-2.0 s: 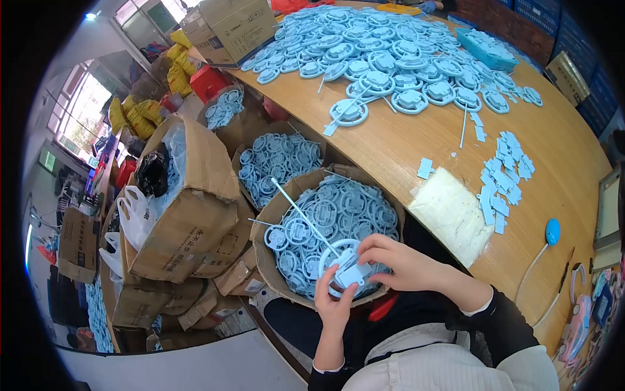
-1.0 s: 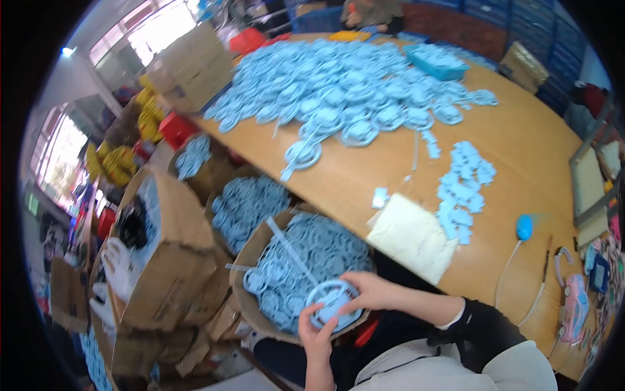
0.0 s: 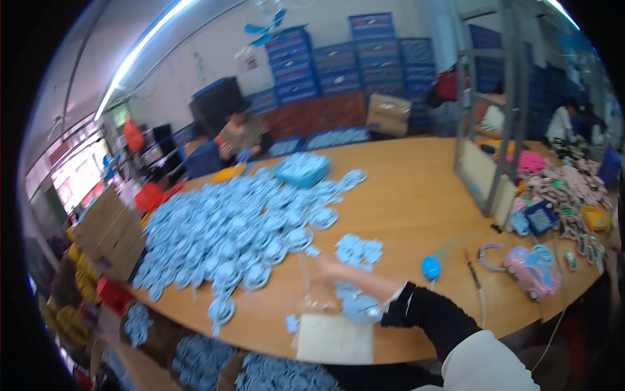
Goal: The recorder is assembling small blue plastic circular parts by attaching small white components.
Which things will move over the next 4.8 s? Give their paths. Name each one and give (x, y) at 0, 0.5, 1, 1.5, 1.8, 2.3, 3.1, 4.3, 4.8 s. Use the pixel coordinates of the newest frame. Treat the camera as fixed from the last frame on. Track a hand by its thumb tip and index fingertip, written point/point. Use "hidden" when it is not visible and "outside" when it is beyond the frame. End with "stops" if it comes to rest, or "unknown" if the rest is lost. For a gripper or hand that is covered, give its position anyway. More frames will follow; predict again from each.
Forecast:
small blue rectangular cover: hidden hidden (360, 287) (366, 288) (341, 295) (298, 364) outside outside outside
left hand: (305, 385)/(301, 380) (301, 386)/(296, 383) outside outside outside outside outside outside outside
right hand: (311, 282)/(317, 267) (364, 309)/(352, 295) (368, 300)/(362, 288) (368, 298)/(368, 289) (344, 301)/(342, 298) (302, 368)/(298, 365) outside outside outside/(290, 390)

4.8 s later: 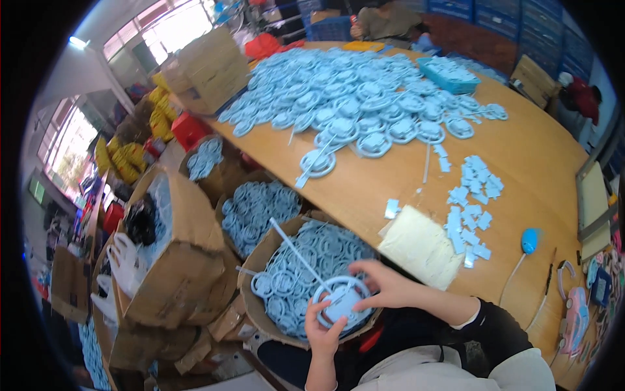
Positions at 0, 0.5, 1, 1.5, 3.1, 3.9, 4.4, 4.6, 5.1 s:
blue plastic steering wheel with antenna: (342, 303) (371, 306) (344, 283) (383, 102) hidden hidden hidden hidden hidden
small blue rectangular cover: (342, 306) (369, 309) hidden hidden hidden hidden hidden hidden hidden
blue plastic steering wheel with antenna: hidden hidden hidden hidden hidden hidden (315, 306) (298, 295) (310, 270)
small blue rectangular cover: hidden hidden hidden hidden (469, 212) (447, 195) (428, 164) (385, 193) (318, 288)
left hand: (346, 320)/(328, 303) (362, 323)/(353, 302) (322, 324)/(317, 308) (308, 317)/(309, 311) (334, 313)/(330, 305) (307, 306)/(306, 298) (309, 305)/(306, 297) (290, 305)/(287, 295) (339, 297)/(305, 277)
right hand: (357, 307)/(352, 279) (371, 313)/(373, 297) (341, 301)/(339, 293) (376, 102)/(398, 113) (468, 218)/(474, 214) (438, 203)/(447, 189) (430, 177)/(429, 169) (375, 208)/(377, 200) (321, 298)/(306, 282)

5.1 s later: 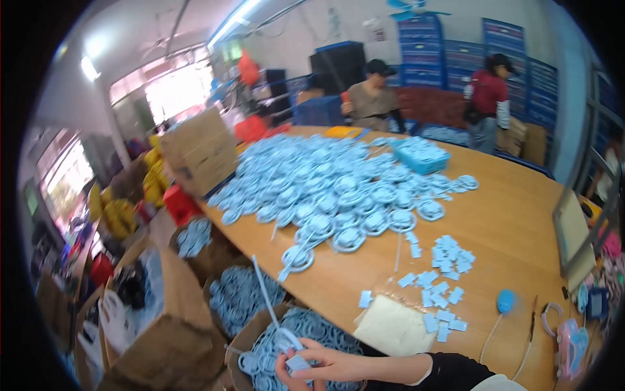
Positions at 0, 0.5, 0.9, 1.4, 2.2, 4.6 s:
blue plastic steering wheel with antenna: (292, 350) (289, 358) (284, 363) (286, 362) (290, 365) hidden
small blue rectangular cover: (298, 366) (303, 356) (307, 348) (299, 360) (295, 367) hidden
left hand: (319, 373)/(288, 356) (288, 372)/(261, 355) (288, 375)/(272, 363) (317, 379)/(276, 367) (314, 375)/(285, 370) (306, 381)/(301, 376)
right hand: (301, 374)/(288, 360) (300, 363)/(289, 354) (309, 357)/(318, 350) (307, 364)/(306, 360) (305, 367)/(303, 354) (357, 250)/(365, 228)

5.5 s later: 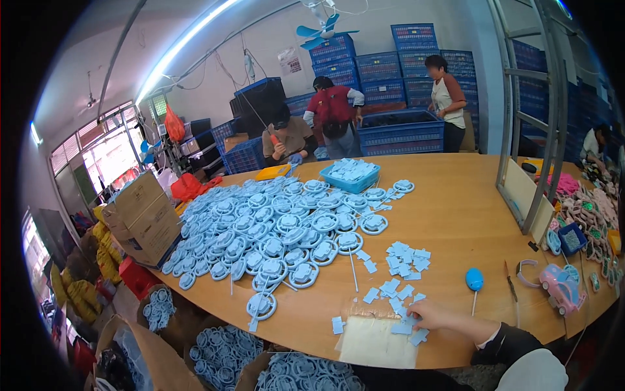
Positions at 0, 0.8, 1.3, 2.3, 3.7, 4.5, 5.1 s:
small blue rectangular cover: (410, 319) (412, 315) hidden hidden outside stops
right hand: (414, 332)/(410, 319) (418, 321)/(419, 317) outside outside outside outside outside

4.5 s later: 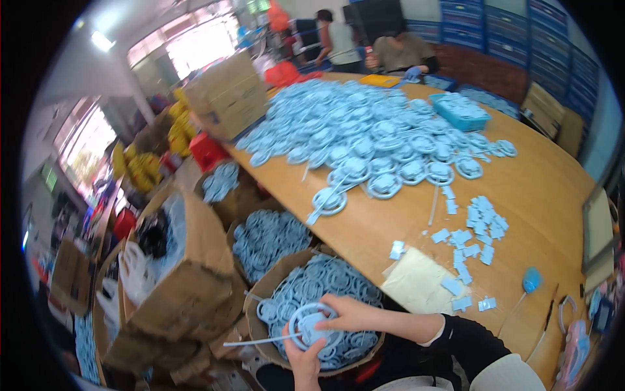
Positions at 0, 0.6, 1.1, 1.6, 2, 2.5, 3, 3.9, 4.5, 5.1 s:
blue plastic steering wheel with antenna: (315, 327) (316, 324) (315, 328) (312, 322) (381, 271) hidden hidden hidden hidden hidden
small blue rectangular cover: (315, 328) (315, 327) (315, 331) (312, 324) (381, 273) hidden hidden hidden hidden hidden
left hand: (328, 342)/(296, 318) (325, 336)/(302, 320) (323, 341)/(299, 322) (313, 331)/(291, 318) (321, 341)/(319, 334) (330, 340)/(325, 331) (325, 359)/(325, 351) (338, 355)/(339, 353) (334, 355)/(338, 356) (329, 358)/(331, 351)
right hand: (318, 328)/(322, 310) (314, 322)/(325, 308) (315, 335)/(328, 314) (317, 322)/(325, 307) (382, 258)/(381, 259) (412, 195)/(416, 179) (457, 290)/(458, 274) (471, 292)/(474, 278) (471, 290)/(479, 278) (465, 290)/(475, 278)

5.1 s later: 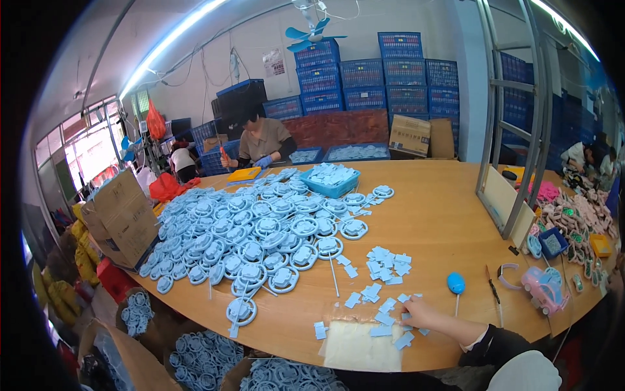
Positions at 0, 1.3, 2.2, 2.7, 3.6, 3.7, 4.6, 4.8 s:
small blue rectangular cover: hidden (377, 298) (300, 337) outside outside outside stops
right hand: (401, 326)/(405, 313) (373, 297)/(371, 293) (294, 334)/(291, 332) outside/(284, 390) outside outside outside outside

